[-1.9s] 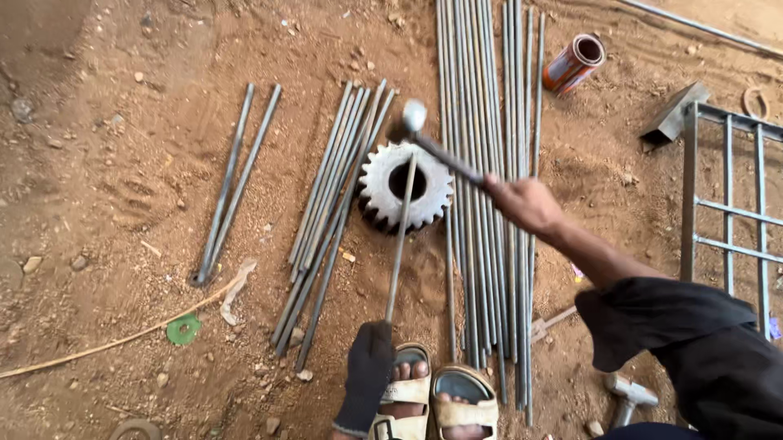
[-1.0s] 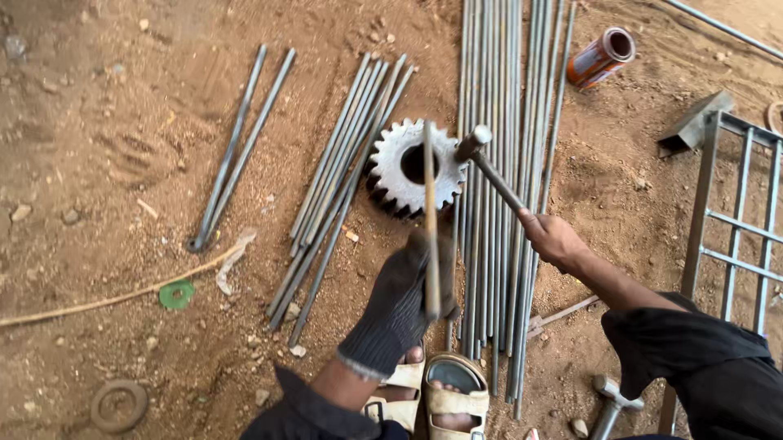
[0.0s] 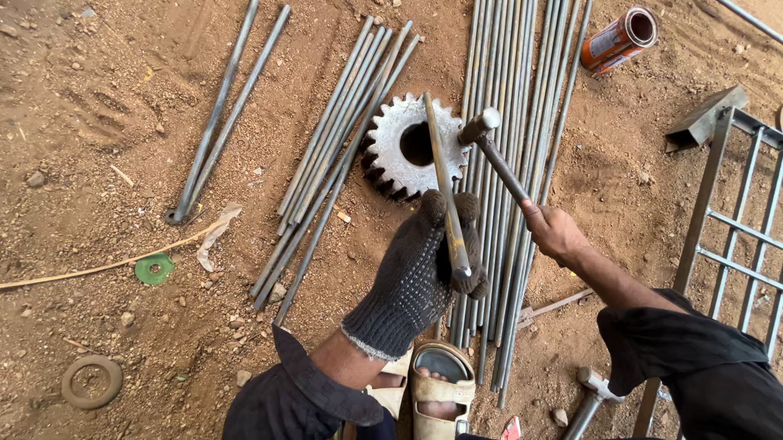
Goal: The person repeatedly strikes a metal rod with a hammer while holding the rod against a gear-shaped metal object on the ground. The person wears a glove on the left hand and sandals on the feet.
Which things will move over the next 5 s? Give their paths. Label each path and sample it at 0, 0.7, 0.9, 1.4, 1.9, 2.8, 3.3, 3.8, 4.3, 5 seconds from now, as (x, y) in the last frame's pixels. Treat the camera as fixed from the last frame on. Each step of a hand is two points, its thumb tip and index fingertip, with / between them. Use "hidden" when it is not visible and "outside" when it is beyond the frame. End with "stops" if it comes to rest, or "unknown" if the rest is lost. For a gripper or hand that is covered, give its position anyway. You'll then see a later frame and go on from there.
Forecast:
metal-handled sledge hammer: (499, 164) (501, 164) (503, 165) (496, 181) (495, 188) (490, 192) (639, 64) (498, 187) (486, 196) (487, 191)
short steel rod: (444, 183) (443, 188) (441, 129) (461, 116) (429, 177) (438, 167) (438, 114) (440, 130) (448, 175) (433, 174)
left hand: (431, 198)/(475, 214) (432, 210)/(463, 234) (430, 204)/(437, 228) (429, 203)/(408, 204) (412, 225)/(428, 245) (425, 183)/(454, 208) (417, 201)/(406, 213) (423, 221)/(427, 236) (433, 182)/(469, 214) (434, 216)/(444, 241)
right hand: (529, 203)/(536, 234) (528, 203)/(534, 235) (515, 214)/(520, 238) (512, 217)/(516, 231) (510, 236)/(523, 254) (505, 242)/(515, 256) (541, 144)/(545, 174) (530, 233)/(541, 243) (520, 238)/(522, 246) (506, 239)/(518, 250)

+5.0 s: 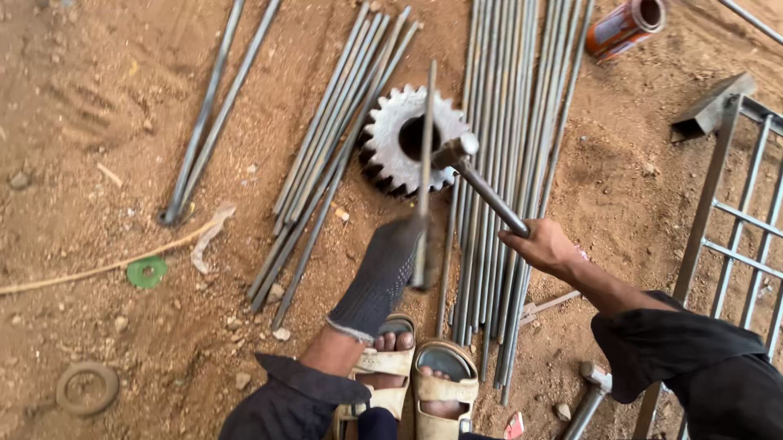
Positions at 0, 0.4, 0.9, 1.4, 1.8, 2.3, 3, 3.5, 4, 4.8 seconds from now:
metal-handled sledge hammer: (482, 186) (582, 88) (484, 193) (485, 192) (491, 200) (479, 192) (505, 159) (488, 187) (488, 192) (616, 60)
short steel rod: (426, 171) (432, 138) (434, 170) (423, 177) (422, 173) (417, 173) (447, 105) (433, 189) (424, 179) (415, 190)
left hand: (426, 215)/(437, 239) (411, 235)/(396, 242) (416, 243)/(427, 257) (416, 184)/(458, 214) (428, 188)/(456, 214) (423, 195)/(441, 215) (417, 198)/(400, 211) (424, 219)/(454, 252) (436, 186)/(470, 219) (389, 296)/(380, 301)
right hand: (500, 235)/(512, 246) (512, 148)/(516, 173) (522, 229)/(529, 236) (511, 232)/(520, 236) (509, 233)/(518, 239) (499, 236)/(507, 244) (514, 207)/(517, 211) (520, 225)/(531, 230) (514, 228)/(527, 232) (519, 134)/(526, 157)

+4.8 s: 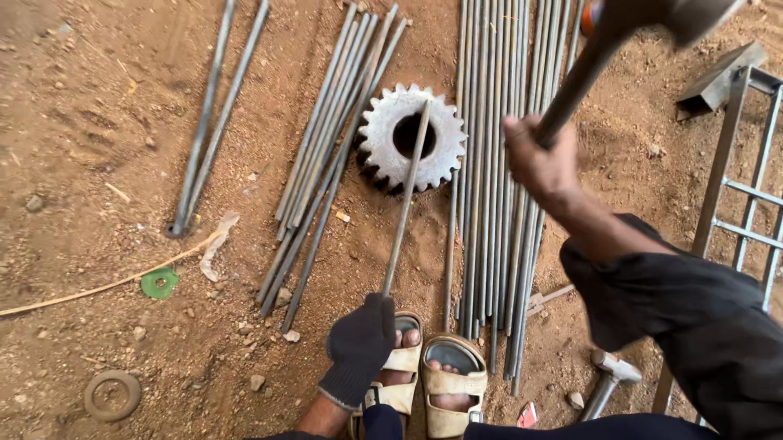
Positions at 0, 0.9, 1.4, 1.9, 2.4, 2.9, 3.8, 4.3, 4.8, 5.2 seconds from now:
metal-handled sledge hammer: (596, 59) (490, 187) (487, 186) (487, 189) (497, 194) (606, 66) (487, 200) (489, 197) (501, 144) (649, 27)
short steel rod: (407, 198) (206, 109) (150, 123) stops
short steel rod: hidden hidden (331, 115) (372, 135) (417, 130) (413, 180) (416, 207) (419, 202) (423, 176) (424, 186)
left hand: (389, 302)/(380, 308) (213, 203)/(204, 226) (302, 210)/(277, 212) (382, 228)/(387, 248) (387, 223)/(374, 213) (384, 278)/(392, 280) (415, 218)/(452, 252) (419, 252)/(431, 270) (404, 272)/(393, 277) (405, 282)/(394, 290)
right hand: (507, 136)/(515, 158) (513, 228)/(528, 235) (514, 229)/(525, 233) (511, 231)/(523, 233) (509, 237)/(516, 242) (518, 145)/(520, 167) (514, 238)/(520, 237) (506, 237)/(513, 246) (487, 190)/(494, 202) (553, 114)/(554, 136)

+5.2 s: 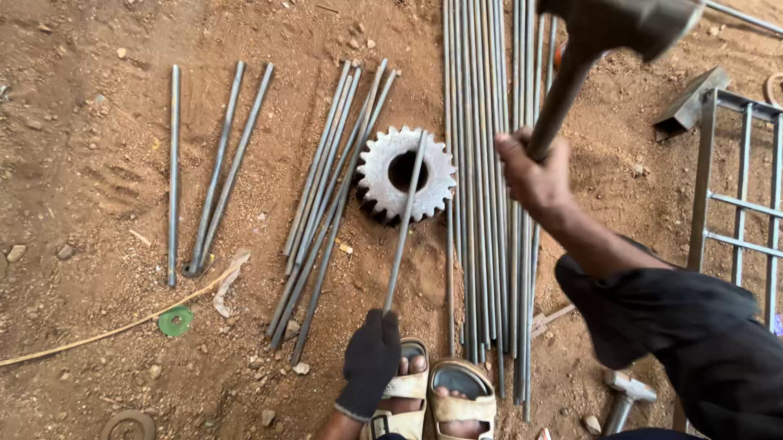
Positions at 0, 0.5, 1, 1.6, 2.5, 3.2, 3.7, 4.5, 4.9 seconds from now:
metal-handled sledge hammer: (573, 73) (464, 224) (467, 241) (461, 241) (508, 132) (456, 181) (459, 216) (453, 216) (574, 126)
short steel rod: (405, 222) (401, 224) (383, 236) (385, 224) (396, 222) (396, 225) (404, 251) (391, 225) (412, 174)
left hand: (394, 315)/(385, 324) (381, 307)/(396, 315) (374, 252)/(407, 274) (386, 255)/(394, 275) (375, 309)/(369, 318) (376, 316)/(373, 325) (398, 289)/(421, 310) (391, 259)/(411, 277) (397, 259)/(386, 265)
right hand: (507, 149)/(511, 169) (501, 252)/(504, 253) (491, 275)/(500, 276) (485, 280)/(492, 288) (516, 195)/(487, 217) (481, 205)/(476, 234) (480, 245)/(487, 272) (479, 244)/(480, 273) (532, 199)/(504, 221)

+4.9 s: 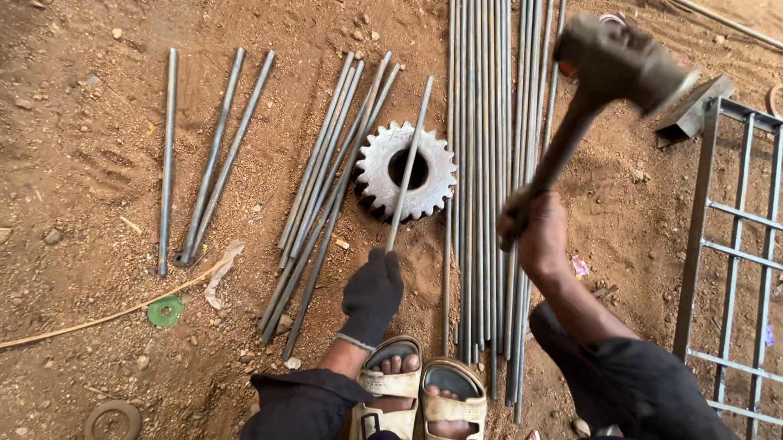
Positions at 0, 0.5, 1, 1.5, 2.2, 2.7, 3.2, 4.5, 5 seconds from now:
metal-handled sledge hammer: (575, 122) (455, 218) (451, 222) (465, 201) (493, 141) (560, 140) (549, 136) (453, 225) (541, 161)
short steel rod: (410, 167) (392, 211) (384, 201) (394, 227) (385, 231) (393, 177) (405, 159) (390, 204) (398, 201)
left hand: (393, 253)/(382, 258) (389, 266)/(401, 279) (386, 208)/(414, 241) (387, 295)/(403, 307) (354, 325)/(351, 339) (397, 249)/(404, 222) (383, 242)/(383, 254) (392, 249)/(416, 271) (386, 300)/(379, 302)
right hand: (531, 196)/(502, 216) (477, 251)/(479, 274) (471, 252)/(476, 278) (489, 237)/(491, 268) (511, 198)/(505, 227) (561, 215)/(527, 239) (520, 204)/(502, 230) (481, 257)/(477, 284) (502, 216)/(486, 240)

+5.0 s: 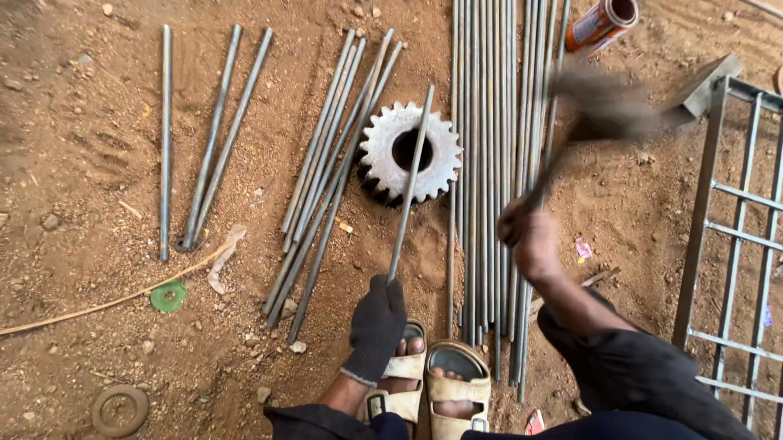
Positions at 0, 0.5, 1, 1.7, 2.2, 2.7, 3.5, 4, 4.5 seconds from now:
metal-handled sledge hammer: (565, 147) (518, 133) (479, 194) (467, 201) (501, 143) (504, 160) (467, 203) (465, 203) (635, 111)
short steel rod: (411, 185) (410, 208) (414, 228) (406, 206) (414, 141) (424, 135) (418, 178) (417, 180) (417, 172)
left hand: (397, 286)/(389, 288) (395, 307)/(388, 314) (406, 289)/(425, 309) (401, 226)/(445, 242) (395, 229)/(386, 241) (407, 230)/(395, 237) (412, 194)/(446, 223) (416, 206)/(445, 232) (402, 268)/(397, 270)
right hand: (520, 204)/(502, 228) (518, 186)/(507, 214) (505, 230)/(509, 256) (494, 238)/(498, 264) (524, 211)/(509, 241) (511, 218)/(503, 241) (490, 243)/(497, 269) (491, 245)/(496, 270) (559, 186)/(525, 199)

